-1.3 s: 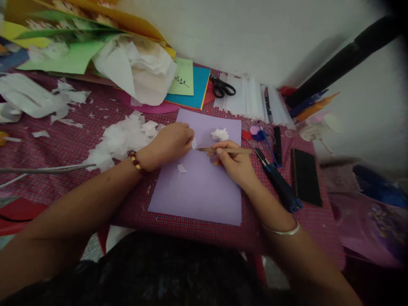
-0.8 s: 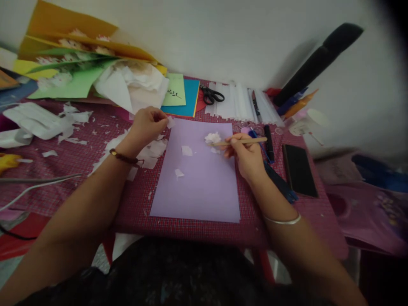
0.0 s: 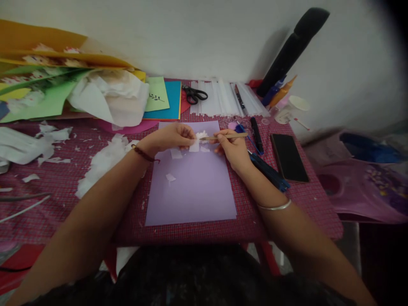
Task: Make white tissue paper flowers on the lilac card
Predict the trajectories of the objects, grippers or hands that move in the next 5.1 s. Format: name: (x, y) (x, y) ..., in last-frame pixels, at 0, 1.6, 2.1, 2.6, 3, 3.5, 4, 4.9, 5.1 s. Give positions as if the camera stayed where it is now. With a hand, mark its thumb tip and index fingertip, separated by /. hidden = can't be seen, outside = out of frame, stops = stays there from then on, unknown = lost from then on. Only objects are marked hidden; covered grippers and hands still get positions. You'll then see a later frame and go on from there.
wooden stick tool: (224, 137) (221, 146) (215, 149) (215, 148) (230, 137) (225, 142) (232, 138) (224, 142) (226, 140)
right hand: (216, 134)/(216, 136) (213, 144)/(209, 147) (210, 151)/(201, 150) (210, 149)/(203, 149) (224, 131)/(221, 139) (215, 139)/(214, 146) (223, 131)/(223, 141) (212, 138)/(212, 146) (215, 135)/(214, 145)

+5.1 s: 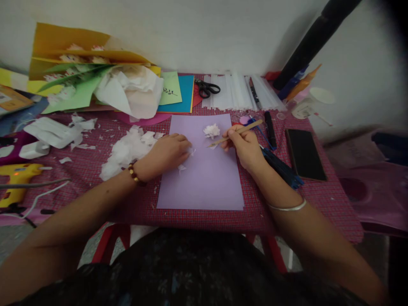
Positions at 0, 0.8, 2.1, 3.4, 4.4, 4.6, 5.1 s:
wooden stick tool: (237, 133) (231, 137) (235, 129) (223, 140) (238, 135) stops
white tissue square: (191, 151) (190, 152) (206, 129) (209, 132) hidden hidden hidden
left hand: (188, 152)/(189, 151) (186, 150)/(184, 150) (203, 131)/(202, 124) (202, 133)/(207, 126) unknown
right hand: (226, 127)/(225, 137) (222, 130)/(213, 136) (228, 121)/(223, 129) (214, 144)/(210, 146) (229, 128)/(224, 138) stops

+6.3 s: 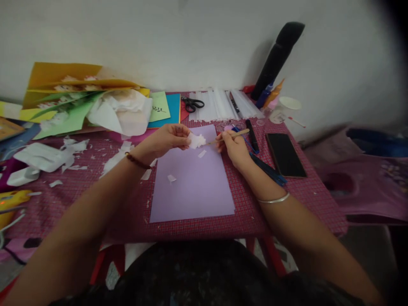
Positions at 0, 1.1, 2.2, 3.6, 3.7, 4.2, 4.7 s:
wooden stick tool: (228, 137) (226, 139) (231, 138) (218, 149) (220, 148) (226, 142) (223, 141)
white tissue square: (193, 140) (202, 140) hidden hidden hidden hidden hidden
white tissue square: hidden hidden (161, 150) (200, 148) (202, 146) (195, 141) (186, 139)
left hand: (191, 143)/(189, 138) (201, 142)/(200, 144) (160, 141)/(162, 140) (199, 148)/(195, 151) (202, 148)/(197, 149) (195, 141)/(191, 142) (186, 141)/(183, 135)
right hand: (221, 129)/(217, 139) (217, 132)/(215, 141) (222, 130)/(220, 139) (200, 147)/(203, 153) (201, 147)/(205, 152) (212, 139)/(212, 145) (214, 135)/(213, 143)

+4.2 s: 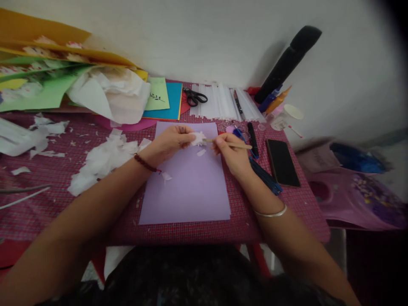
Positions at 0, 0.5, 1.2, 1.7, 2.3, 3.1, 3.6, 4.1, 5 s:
wooden stick tool: (229, 144) (226, 143) (225, 143) (229, 142) (221, 148) (230, 143) stops
white tissue square: (196, 139) (185, 135) (192, 141) (199, 145) (196, 141) hidden hidden hidden hidden
white tissue square: hidden hidden hidden hidden hidden hidden (163, 132) (192, 150) (202, 146)
left hand: (196, 139)/(191, 139) (186, 137)/(183, 130) (190, 141)/(191, 141) (195, 143)/(196, 139) (191, 138)/(192, 137) (142, 127)/(140, 128) (161, 129)/(157, 130) (190, 148)/(194, 149) (197, 144)/(198, 146)
right hand: (215, 139)/(215, 145) (217, 135)/(215, 143) (216, 134)/(214, 142) (221, 132)/(218, 142) (211, 142)/(210, 150) (219, 134)/(218, 144) stops

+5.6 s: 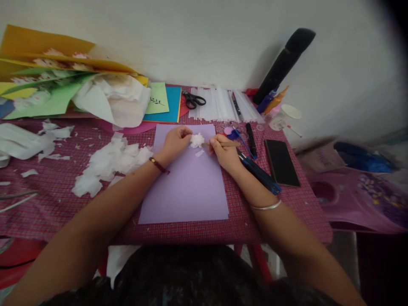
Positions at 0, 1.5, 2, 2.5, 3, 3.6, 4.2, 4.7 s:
wooden stick tool: (222, 144) (225, 145) (223, 140) (230, 142) (222, 144) (206, 149) (226, 147) (225, 148)
white tissue square: hidden (171, 139) (186, 132) (199, 146) (198, 141) hidden hidden hidden
left hand: (189, 137)/(191, 136) (167, 137)/(165, 133) (187, 132)/(184, 131) (195, 146)/(195, 146) (195, 141)/(194, 143) (190, 134)/(189, 137) (126, 155)/(137, 150) (131, 151)/(130, 151)
right hand: (210, 137)/(210, 146) (214, 136)/(212, 146) (213, 131)/(210, 141) (219, 130)/(217, 141) (209, 138)/(209, 148) (200, 152)/(199, 156) (212, 139)/(210, 149) (211, 141)/(209, 150)

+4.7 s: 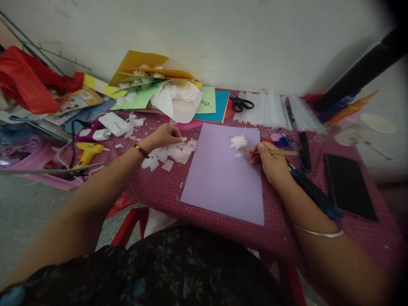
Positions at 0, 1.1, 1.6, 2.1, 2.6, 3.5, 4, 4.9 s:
wooden stick tool: (272, 152) (269, 153) (269, 152) (269, 151) (268, 149) (274, 150) (258, 156) (278, 151)
white tissue square: (183, 140) (213, 156) stops
white tissue square: hidden hidden (214, 136) (240, 138) (228, 133) (240, 143) (238, 143) hidden
left hand: (181, 141)/(180, 142) (205, 154)/(209, 155) (207, 137)/(208, 137) (236, 135)/(237, 131) (228, 133)/(226, 130) (234, 144)/(239, 140) (234, 141)/(236, 137) (218, 143)/(219, 141)
right hand: (258, 142)/(252, 152) (256, 142)/(250, 153) (255, 141)/(250, 152) (258, 139)/(250, 149) (257, 139)/(251, 147) (260, 139)/(254, 150) (246, 149)/(244, 156) (261, 140)/(256, 152)

